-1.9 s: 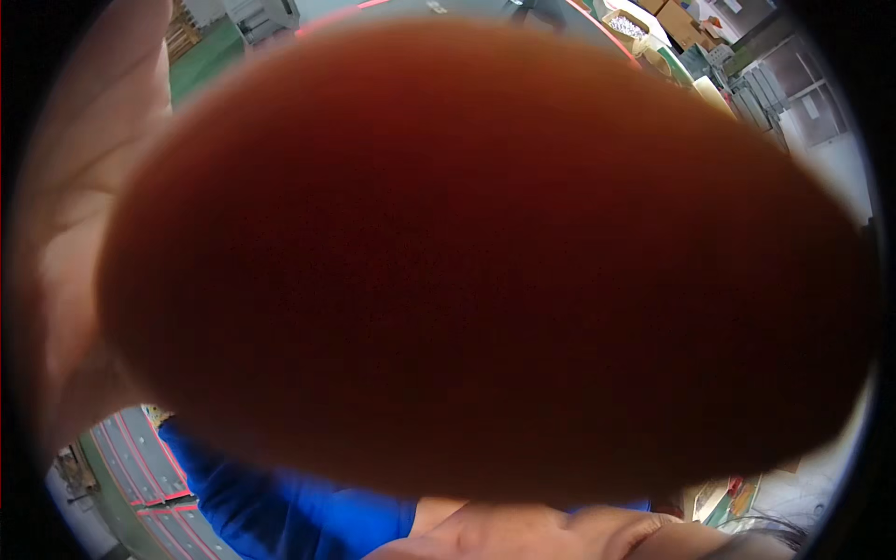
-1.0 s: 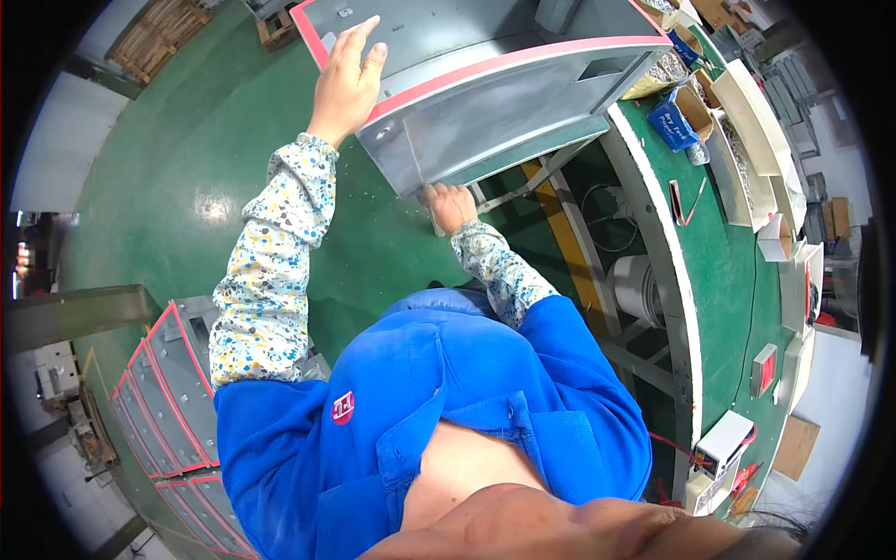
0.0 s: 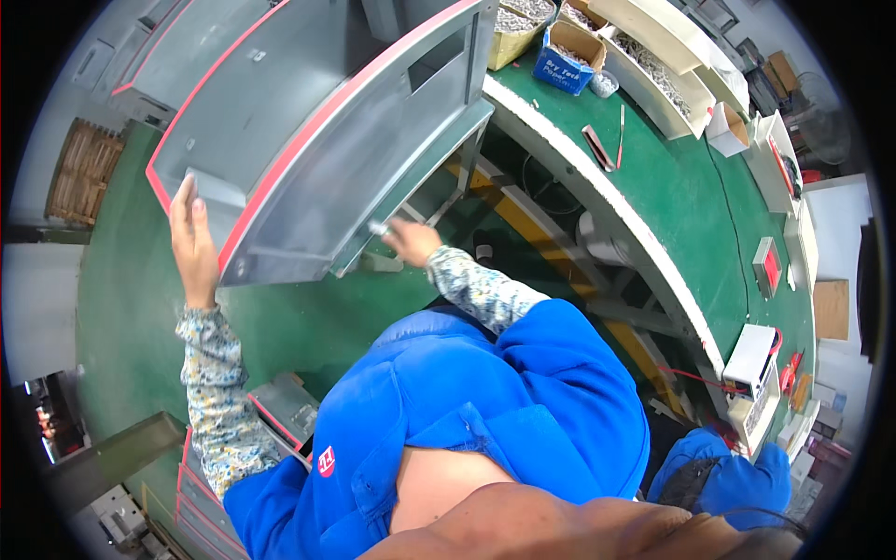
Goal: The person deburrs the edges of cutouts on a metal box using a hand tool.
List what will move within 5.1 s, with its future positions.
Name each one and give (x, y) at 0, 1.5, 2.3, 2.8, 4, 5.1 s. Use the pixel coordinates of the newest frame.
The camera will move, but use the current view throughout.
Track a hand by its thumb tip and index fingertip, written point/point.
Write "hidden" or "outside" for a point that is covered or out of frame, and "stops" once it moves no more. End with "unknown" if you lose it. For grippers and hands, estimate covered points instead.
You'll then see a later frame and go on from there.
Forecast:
gray metal box with red rim: (322, 147) (337, 87) (327, 88) (314, 107) (311, 97) (310, 155)
green utility knife: (384, 231) hidden (532, 51) hidden (399, 85) (437, 114)
left hand: (195, 200)/(190, 175) (278, 90)/(256, 78) (282, 83)/(253, 72) (275, 88)/(247, 78) (229, 128)/(216, 116) (253, 142)/(238, 140)
right hand: (386, 238)/(392, 231) (481, 112)/(482, 107) (524, 45)/(511, 58) (487, 30)/(469, 32) (397, 86)/(388, 82) (433, 115)/(440, 119)

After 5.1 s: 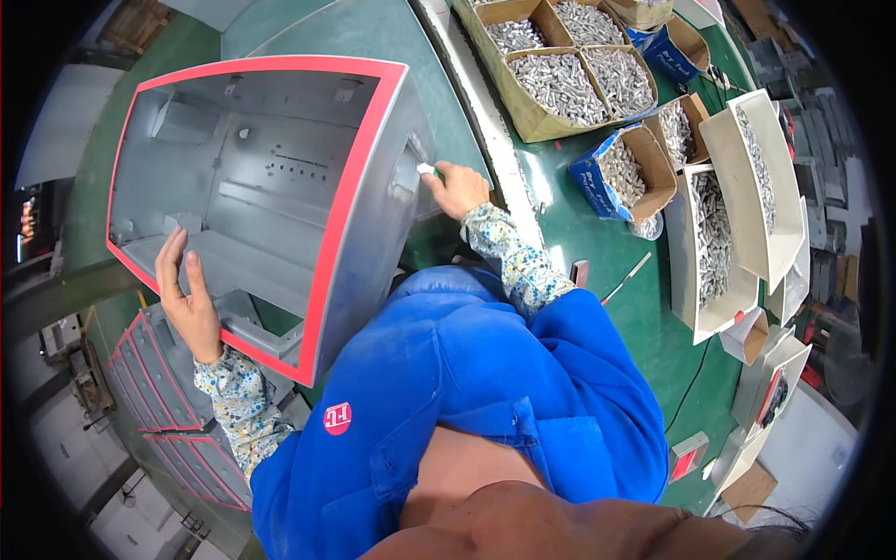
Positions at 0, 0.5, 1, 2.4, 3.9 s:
green utility knife: (434, 174) (427, 184) (431, 179) (432, 169) (425, 191)
left hand: (190, 252)/(183, 232) (192, 252)/(190, 233) (195, 250)/(193, 232) (195, 250)/(193, 232) (180, 263)/(186, 253)
right hand: (425, 176)/(437, 177) (423, 186)/(434, 185) (425, 178)/(437, 179) (424, 173)/(436, 173) (433, 203)/(431, 198)

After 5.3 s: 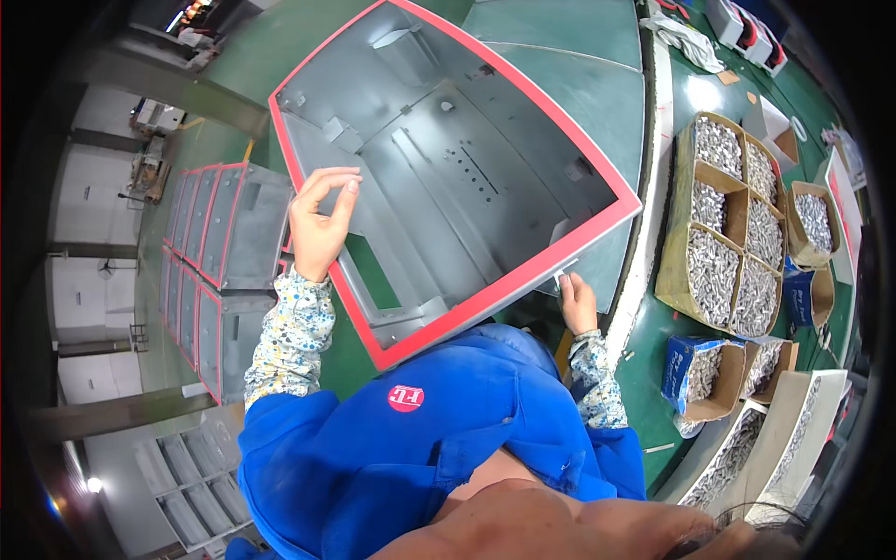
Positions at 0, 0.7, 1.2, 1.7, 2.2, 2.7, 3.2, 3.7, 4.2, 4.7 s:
gray metal box with red rim: (441, 182) (450, 191) (436, 210) (429, 209) (432, 212) (434, 215) (431, 212) (431, 208) (440, 206) (444, 199)
green utility knife: (561, 284) (560, 285) (563, 295) (560, 294) (552, 281) (549, 278) (547, 289) (553, 287) (554, 309) (586, 272)
left hand: (354, 184)/(356, 180) (352, 185)/(355, 181) (334, 182)/(341, 175) (330, 181)/(337, 175) (334, 182)/(340, 175) (332, 184)/(339, 176) (331, 183)/(339, 178) (332, 180)/(339, 174) (333, 179)/(342, 173) (352, 180)/(359, 175)
right hand: (563, 275)/(565, 285) (559, 280)/(561, 289) (554, 294)/(557, 277) (554, 287)/(560, 284) (552, 285)/(556, 290) (552, 284)/(556, 288) (551, 278)/(547, 300) (551, 268)/(547, 301) (550, 270)/(546, 299) (583, 278)/(586, 279)

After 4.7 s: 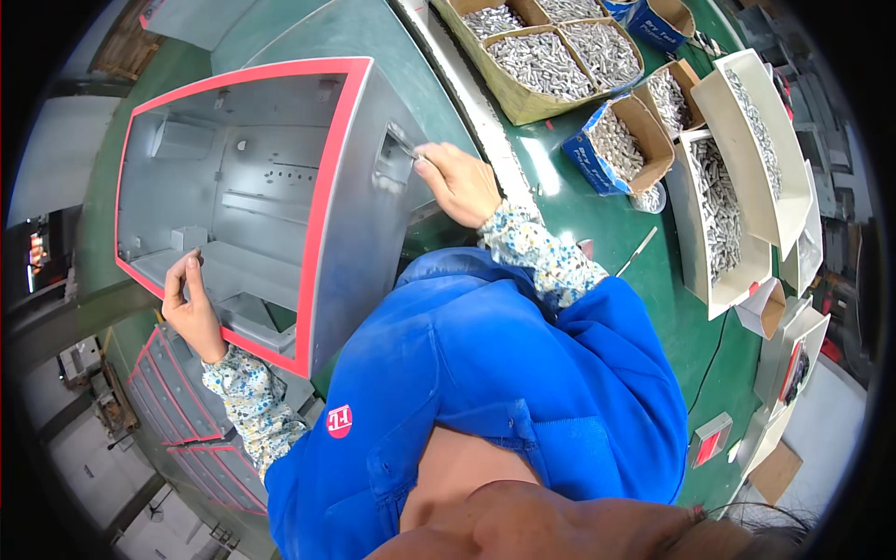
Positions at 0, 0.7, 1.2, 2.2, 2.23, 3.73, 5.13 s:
green utility knife: (419, 157) (406, 135) (404, 132) (410, 177) (410, 179) (478, 197) (547, 202)
brown folded sandpaper strip: (585, 251) (585, 251) (585, 251) (585, 251) (585, 251) (585, 251) (418, 151)
right hand: (418, 163)/(427, 161) (420, 139)/(424, 134) (418, 131)/(419, 127) (387, 181)/(370, 172) (386, 187)/(368, 176) (470, 201)/(465, 188) (432, 161)/(432, 157)

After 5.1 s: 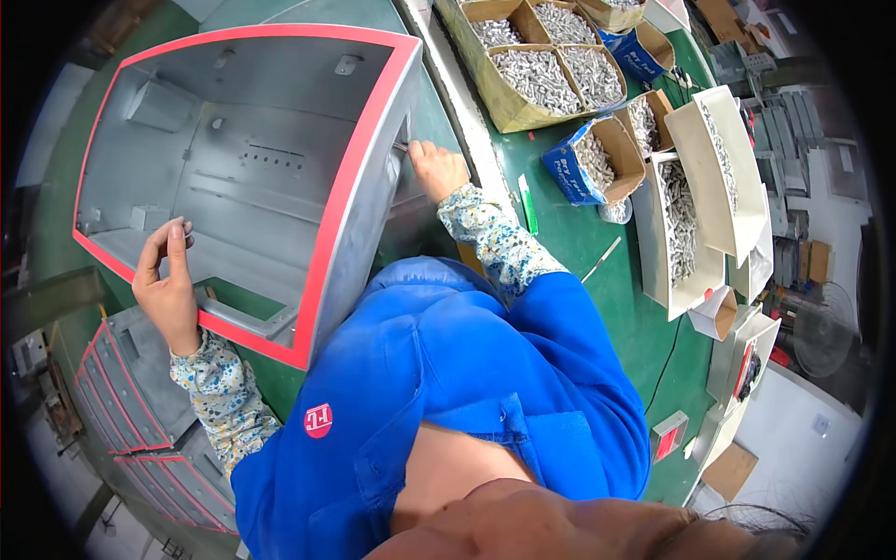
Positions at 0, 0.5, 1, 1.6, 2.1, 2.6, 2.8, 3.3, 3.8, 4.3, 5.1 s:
brown folded sandpaper strip: (406, 147) (408, 158) (409, 151) (410, 152) (413, 156) (419, 160) (433, 171) (413, 151) (410, 147) (446, 159) (424, 153)
right hand: (420, 158)/(420, 155) (421, 175)/(418, 156) (412, 168)/(396, 151) (413, 170)/(401, 155) (419, 169)/(400, 150) (424, 176)/(410, 157) (425, 179)/(433, 175) (419, 156)/(422, 157) (410, 153)/(415, 157) (445, 168)/(453, 167) (426, 159)/(427, 159)

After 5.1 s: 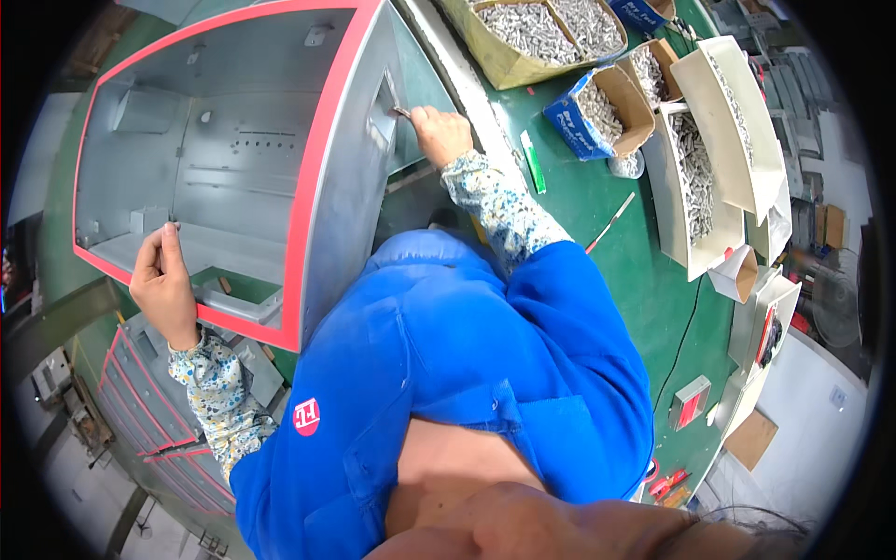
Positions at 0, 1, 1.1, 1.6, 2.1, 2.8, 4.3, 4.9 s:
brown folded sandpaper strip: (403, 112) (379, 128) (385, 133) (384, 133) (387, 131) (367, 124) (409, 115) (400, 115)
right hand: (416, 121)/(418, 121) (389, 133)/(394, 134) (391, 132)/(398, 135) (388, 137)/(401, 151) (387, 138)/(403, 149) (373, 140)/(353, 126) (401, 120)/(413, 110) (405, 114)/(412, 113)

